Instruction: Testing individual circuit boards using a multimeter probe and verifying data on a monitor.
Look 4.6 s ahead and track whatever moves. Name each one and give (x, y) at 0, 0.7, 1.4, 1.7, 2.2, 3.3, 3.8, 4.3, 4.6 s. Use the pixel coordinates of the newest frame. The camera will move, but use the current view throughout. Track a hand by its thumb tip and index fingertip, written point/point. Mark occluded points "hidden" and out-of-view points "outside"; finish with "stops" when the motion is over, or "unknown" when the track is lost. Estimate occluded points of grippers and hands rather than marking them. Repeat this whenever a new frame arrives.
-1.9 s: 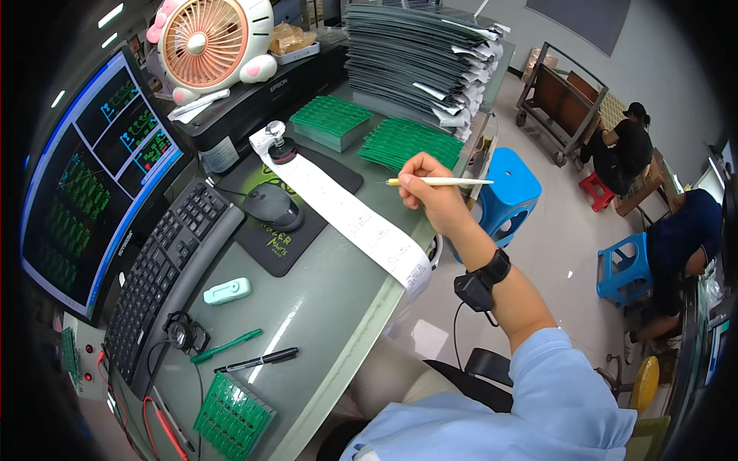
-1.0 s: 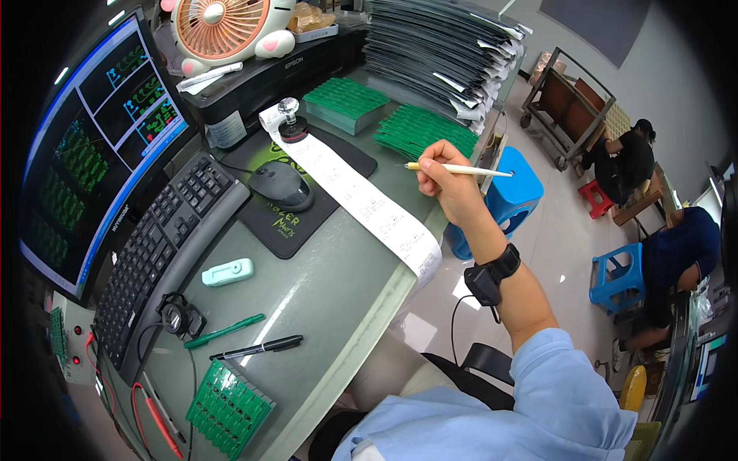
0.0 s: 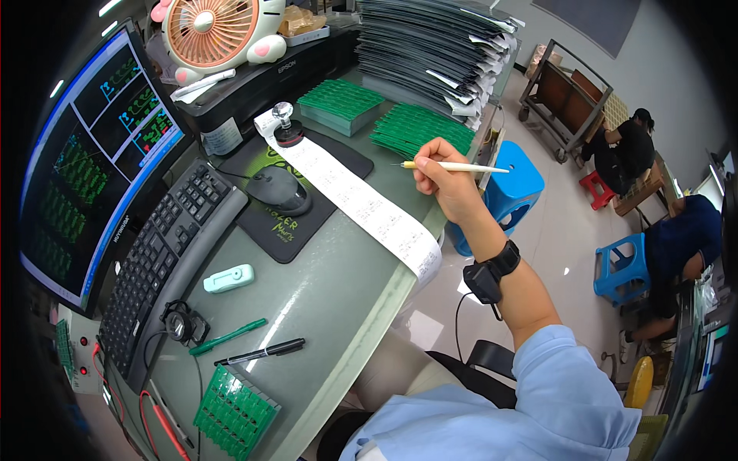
white craft knife with yellow tip: (453, 167) (426, 224) (216, 186) (206, 178) (213, 178) (180, 302) (180, 302) (202, 173) (209, 185)
right hand: (419, 158)/(421, 161) (323, 187)/(298, 186) (194, 189)/(198, 185) (196, 174)/(198, 170) (198, 172)/(201, 162) (170, 297)/(160, 286) (172, 297)/(164, 286) (183, 167)/(188, 168) (194, 180)/(196, 177)

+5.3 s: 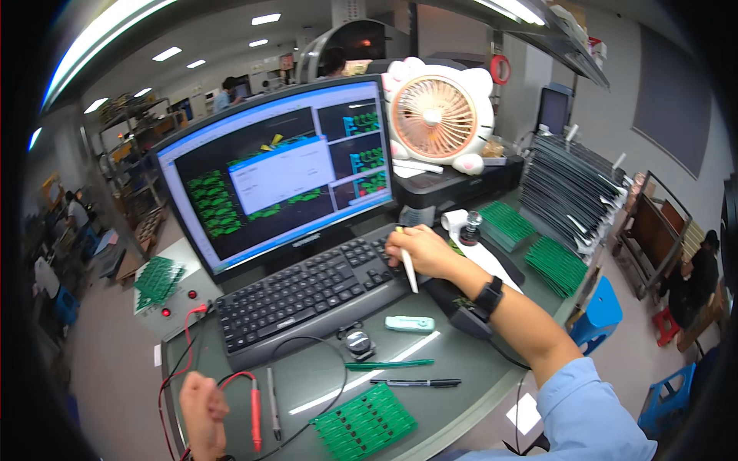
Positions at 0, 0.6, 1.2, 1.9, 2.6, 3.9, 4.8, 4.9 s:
white craft knife with yellow tip: (407, 262) (428, 256) (371, 313) (371, 382) (404, 403) (435, 359) (437, 399) (438, 405)
red test probe: (256, 416) (259, 409) (205, 399) (210, 402) (293, 437) (275, 451) hidden hidden
grey test probe with black tip: (274, 408) (274, 408) (195, 386) (190, 392) (286, 419) (281, 431) hidden hidden
green circuit board panel: (363, 422) (363, 422) (363, 422) (363, 422) (374, 431) (365, 435) (375, 437) (375, 437)
left hand: (211, 379)/(208, 394) (278, 407)/(248, 412) (196, 371)/(206, 379) (186, 377)/(212, 388) (294, 421)/(327, 435) (306, 438)/(322, 453) outside/(389, 456) unknown
right hand: (392, 255)/(395, 252) (421, 239)/(427, 239) (336, 305)/(338, 303) (363, 407)/(346, 373) (416, 433)/(380, 399) (392, 383)/(381, 360) (395, 410)/(391, 399) (394, 412)/(389, 401)

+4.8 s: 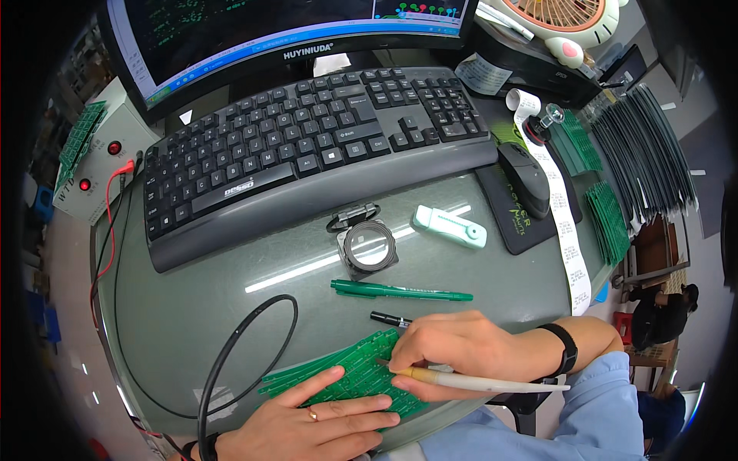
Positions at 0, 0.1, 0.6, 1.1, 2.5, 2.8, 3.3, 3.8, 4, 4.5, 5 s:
white craft knife with yellow tip: (475, 381) (474, 390) (475, 389) (474, 390) (474, 393) (472, 396) (470, 398) (470, 408) (470, 398) (470, 399) (470, 409)
right hand: (402, 378)/(402, 365) (400, 380)/(399, 368) (402, 383)/(414, 370) (403, 385)/(414, 372) (403, 382)/(414, 372) (405, 385)/(413, 377) (408, 385)/(417, 378) (405, 382)/(407, 374) stops

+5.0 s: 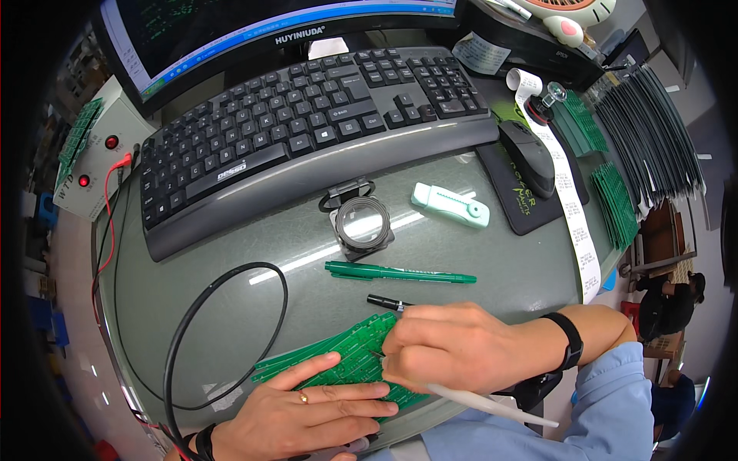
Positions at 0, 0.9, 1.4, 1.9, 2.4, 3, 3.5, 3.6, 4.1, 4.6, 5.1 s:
white craft knife with yellow tip: (473, 400) (477, 372) (475, 370) (464, 287) (465, 380) (449, 329) (445, 328) (446, 328) (444, 328) (445, 330) (464, 344)
red test probe: hidden hidden hidden (252, 443) (260, 432) (249, 397) (246, 395) (246, 395) (244, 396) (245, 401) (260, 416)
grey test probe with black tip: hidden hidden hidden (230, 424) (249, 398) (237, 349) (234, 352) (233, 352) (230, 352) (231, 357) (246, 366)
green circuit board panel: (347, 369) (346, 371) (345, 371) (352, 383) stops
green marker pen: (400, 273) (400, 273) (400, 273) (412, 274) (429, 316) (460, 301) (463, 312) (464, 312) (465, 312) (465, 311) (432, 284)
left hand: (358, 452)/(367, 434) (357, 447)/(367, 434) (354, 447)/(367, 433) (301, 442)/(342, 423) (315, 423)/(343, 430) (273, 362)/(293, 410) (276, 366)/(292, 426) (275, 368)/(294, 427) (274, 368)/(298, 424) (276, 375)/(301, 426) (293, 388)/(311, 421)
right hand: (405, 373)/(402, 366) (427, 366)/(394, 357) (428, 358)/(390, 356) (460, 286)/(449, 266) (354, 422)/(372, 373) (385, 347)/(409, 330) (385, 347)/(409, 333) (385, 347)/(409, 333) (385, 347)/(409, 335) (385, 346)/(410, 333) (365, 365)/(376, 345)

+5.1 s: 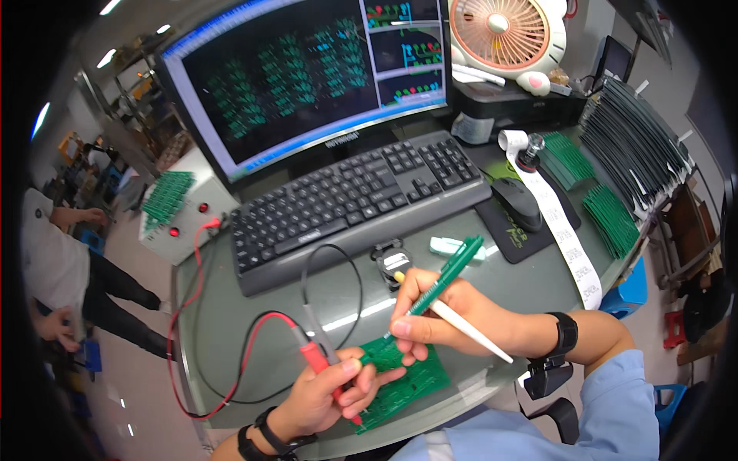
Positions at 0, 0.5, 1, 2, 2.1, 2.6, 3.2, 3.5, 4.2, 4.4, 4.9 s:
white craft knife with yellow tip: (453, 316) (450, 345) (503, 265) (369, 379) (374, 380) (440, 371) (355, 361) (386, 354) (385, 368) stops
red test probe: (329, 379) (342, 381) (311, 371) (292, 273) (262, 278) (217, 342) (280, 395) (248, 373) (257, 381) stops
grey test probe with black tip: (325, 343) (344, 352) (298, 345) (291, 258) (254, 260) (218, 330) (310, 383) (342, 357) (370, 365) stops
green circuit board panel: (392, 380) (392, 380) (392, 380) (375, 359) (376, 358) (365, 390) stops
green marker pen: (436, 288) (435, 311) (478, 251) (472, 284) stops
left hand: (354, 356)/(363, 386) (367, 357)/(381, 383) (318, 343)/(346, 361) (299, 249)/(318, 257) (257, 247)/(289, 258) (210, 311)/(239, 332) (309, 392)/(310, 402) (279, 383)/(265, 373) (292, 390)/(274, 366) stops
right hand: (397, 326)/(405, 321) (394, 344)/(404, 339) (474, 268)/(493, 254) (374, 406)/(338, 368) (377, 404)/(341, 370) (420, 411)/(399, 384) (293, 364)/(308, 362) (330, 370)/(344, 362) (344, 383)/(359, 368) stops

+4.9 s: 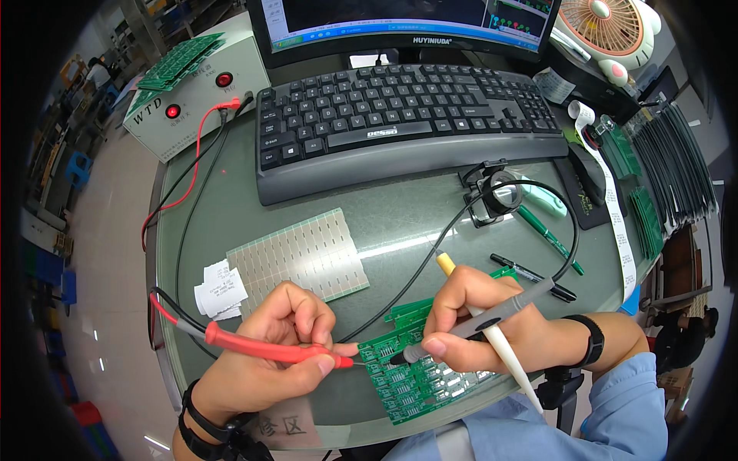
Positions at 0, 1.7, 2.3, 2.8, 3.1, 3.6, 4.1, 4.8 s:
white craft knife with yellow tip: (490, 331) (488, 339) (488, 338) (564, 266) (549, 141) (579, 180) (504, 321) (501, 340)
grey test probe with black tip: (468, 326) (469, 339) (469, 332) (513, 229) (529, 102) (540, 133) (474, 297) (487, 319)
left hand: (335, 363)/(306, 329) (344, 364)/(303, 336) (335, 364)/(306, 335) (326, 355)/(298, 321) (322, 351)/(294, 317) (324, 346)/(318, 331) (333, 357)/(305, 321) (340, 374)/(309, 334)
right hand: (426, 353)/(447, 328) (420, 368)/(442, 336) (423, 358)/(446, 331) (511, 277)/(500, 281) (535, 120)/(543, 120) (538, 152)/(533, 182) (440, 346)/(443, 326) (441, 356)/(454, 337)

